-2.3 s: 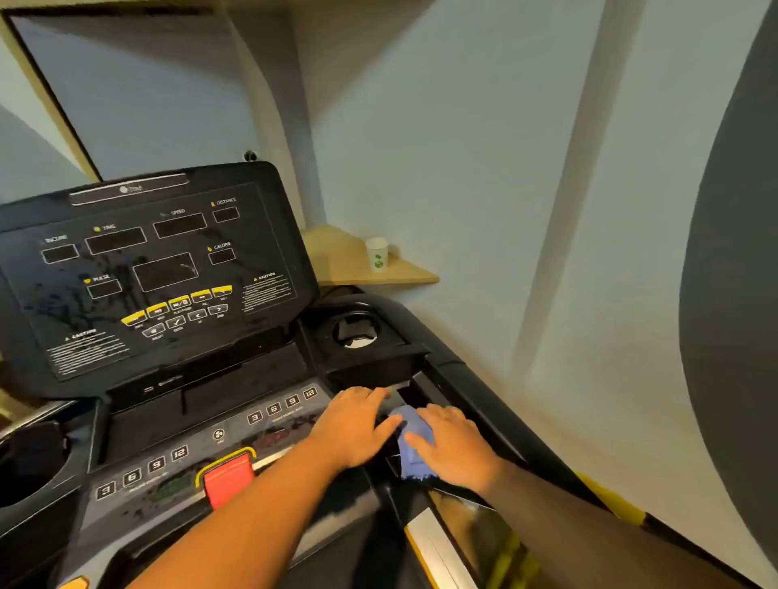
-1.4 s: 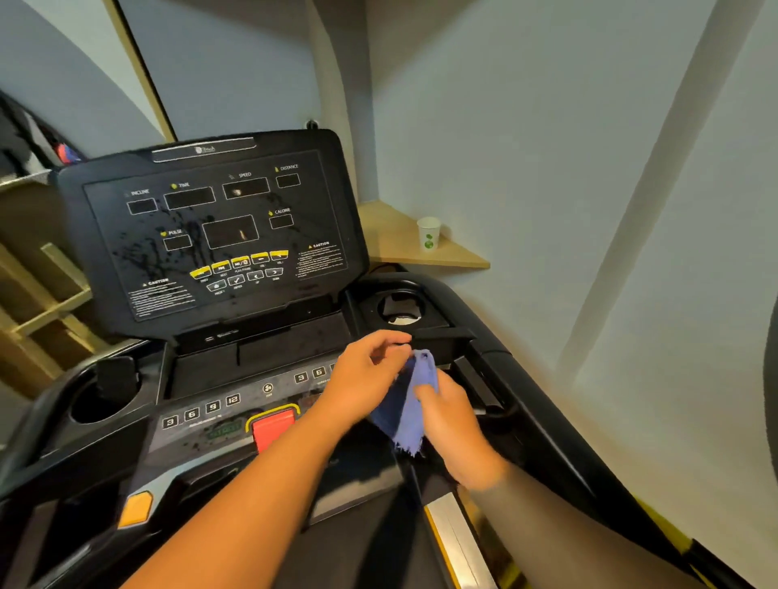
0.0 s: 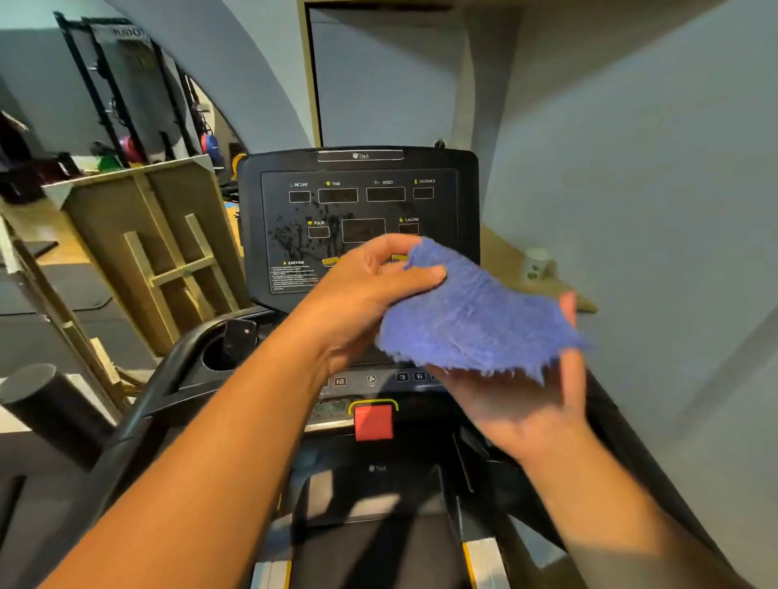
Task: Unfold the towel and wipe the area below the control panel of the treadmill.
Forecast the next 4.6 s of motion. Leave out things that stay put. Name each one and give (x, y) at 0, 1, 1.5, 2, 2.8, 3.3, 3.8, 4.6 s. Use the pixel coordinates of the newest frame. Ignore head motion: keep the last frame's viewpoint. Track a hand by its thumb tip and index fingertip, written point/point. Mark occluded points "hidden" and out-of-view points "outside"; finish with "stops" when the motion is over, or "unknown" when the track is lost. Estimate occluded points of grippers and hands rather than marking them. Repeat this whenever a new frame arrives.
blue towel: (474, 316) (449, 394) (459, 370) (443, 377) (454, 399) (451, 392) (458, 395) (385, 389)
left hand: (435, 283)/(436, 262) (378, 351)/(379, 342) (242, 415)/(252, 412) (219, 424)/(239, 432) (221, 428)/(236, 440) (218, 429)/(231, 447) stops
right hand: (548, 282)/(441, 291) (464, 384)/(443, 371) (432, 387)/(451, 364) (409, 414)/(433, 373) (444, 435)/(451, 391) (433, 424)/(448, 384) (443, 430)/(457, 391) (366, 429)/(375, 387)

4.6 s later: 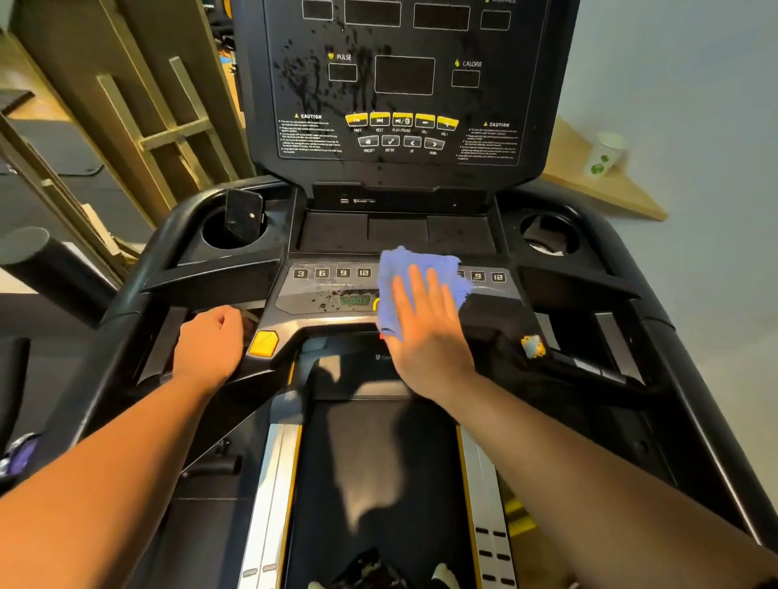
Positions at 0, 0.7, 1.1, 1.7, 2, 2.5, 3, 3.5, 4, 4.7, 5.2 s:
blue towel: (417, 285) (434, 297) (403, 290) (450, 291) (450, 291) (468, 287) (508, 290) (397, 290) (386, 287) (311, 290) (295, 295)
right hand: (392, 327)/(404, 282) (431, 345)/(428, 295) (392, 340)/(392, 287) (447, 333)/(446, 286) (409, 314)/(433, 282) (423, 316)/(451, 282) (478, 321)/(504, 287) (393, 338)/(394, 291) (377, 333)/(380, 282) (305, 340)/(300, 288) (292, 345)/(285, 293)

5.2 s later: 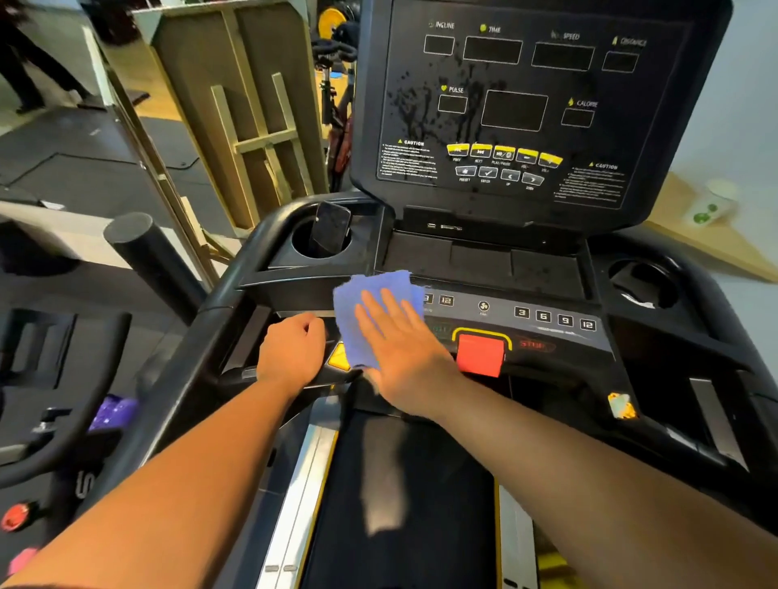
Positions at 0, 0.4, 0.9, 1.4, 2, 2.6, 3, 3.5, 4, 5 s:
blue towel: (377, 313) (408, 292) (435, 300) (455, 292) (593, 314) (421, 322) (403, 328) (420, 330) (427, 325) (453, 327)
right hand: (368, 362)/(368, 309) (377, 327)/(391, 278) (397, 335)/(419, 288) (440, 330)/(447, 291) (544, 325)/(580, 309) (427, 370)/(420, 321) (408, 375)/(399, 321) (423, 378)/(414, 327) (426, 377)/(422, 322) (449, 375)/(447, 325)

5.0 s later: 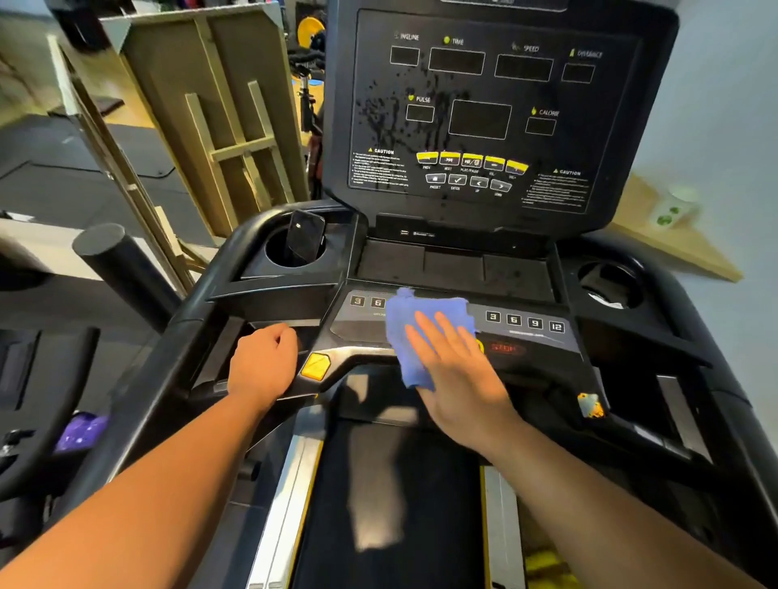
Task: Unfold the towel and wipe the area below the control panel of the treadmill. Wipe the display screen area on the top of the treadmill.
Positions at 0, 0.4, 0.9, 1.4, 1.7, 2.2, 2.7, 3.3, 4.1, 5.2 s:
blue towel: (427, 333) (392, 328) (366, 313) (387, 330) (504, 330) (468, 312) (377, 316) (564, 345) (566, 364) (654, 18)
left hand: (279, 329)/(289, 352) (281, 329)/(294, 351) (281, 330)/(292, 352) (282, 330)/(290, 352) (280, 330)/(290, 351) (282, 330)/(291, 351) (282, 333)/(291, 355) (282, 334)/(290, 358) (339, 264)/(339, 277) (363, 226)/(356, 245)
right hand: (424, 381)/(420, 331) (387, 377)/(381, 327) (340, 353)/(348, 298) (374, 377)/(368, 327) (496, 380)/(498, 328) (408, 325)/(456, 299) (378, 367)/(365, 319) (545, 393)/(558, 345) (582, 322)/(569, 326) (603, 51)/(642, 6)

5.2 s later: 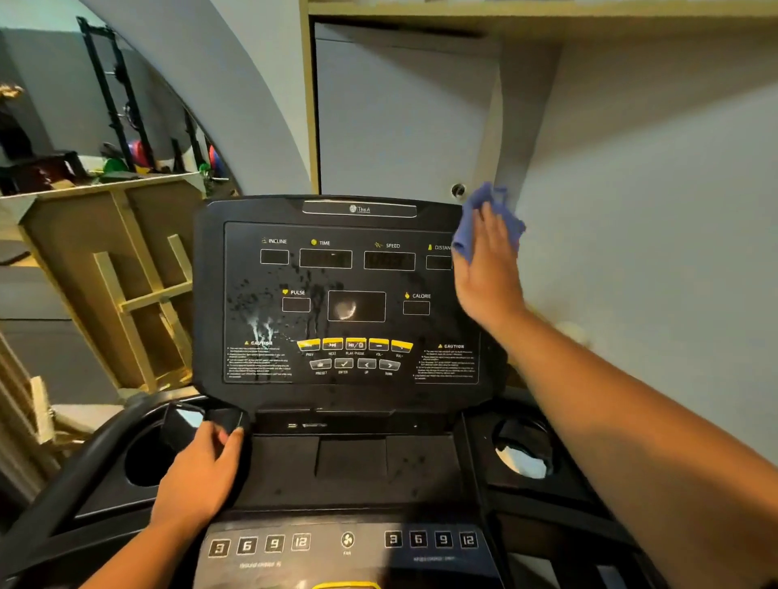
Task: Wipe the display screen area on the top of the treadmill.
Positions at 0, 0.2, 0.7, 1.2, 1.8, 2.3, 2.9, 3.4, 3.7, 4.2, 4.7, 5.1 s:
blue towel: (487, 225) (453, 297) (455, 253) (462, 250) (420, 259) (440, 278) (409, 361) (402, 325) (410, 251) (362, 255) (324, 266) (287, 360)
right hand: (454, 249)/(477, 214) (419, 349)/(433, 297) (410, 297)/(431, 249) (421, 292)/(434, 244) (397, 317)/(391, 268) (413, 334)/(408, 284) (412, 398)/(388, 364) (397, 372)/(376, 328) (394, 297)/(382, 251) (354, 305)/(337, 260) (323, 311)/(298, 271) (297, 390)/(267, 362)

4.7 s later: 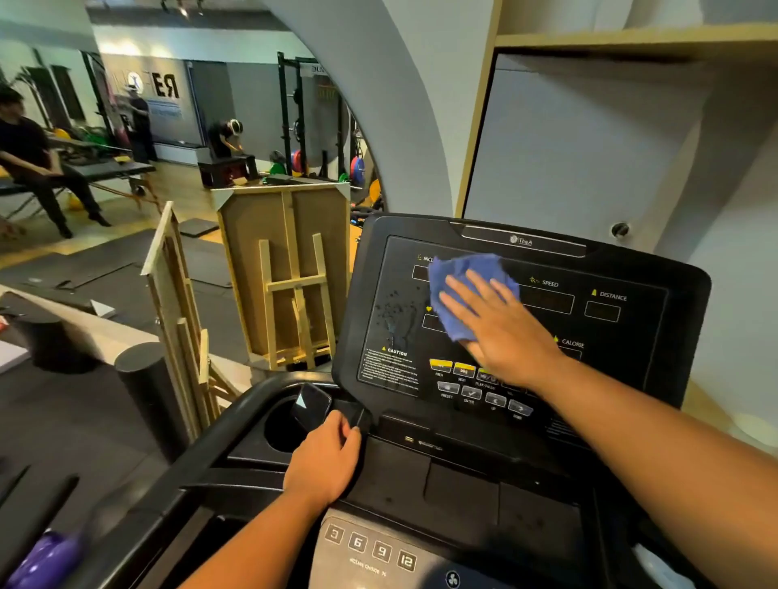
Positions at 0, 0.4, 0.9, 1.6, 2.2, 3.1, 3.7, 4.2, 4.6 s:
blue towel: (472, 291) (417, 374) (391, 364) (411, 251) (418, 254) (443, 231) (395, 227) (359, 373) (392, 335)
right hand: (461, 335)/(445, 291) (421, 406)/(398, 371) (396, 398)/(372, 363) (399, 288)/(390, 241) (413, 295)/(402, 248) (405, 269)/(411, 226) (379, 270)/(368, 230) (359, 418)/(341, 391) (400, 367)/(377, 330)

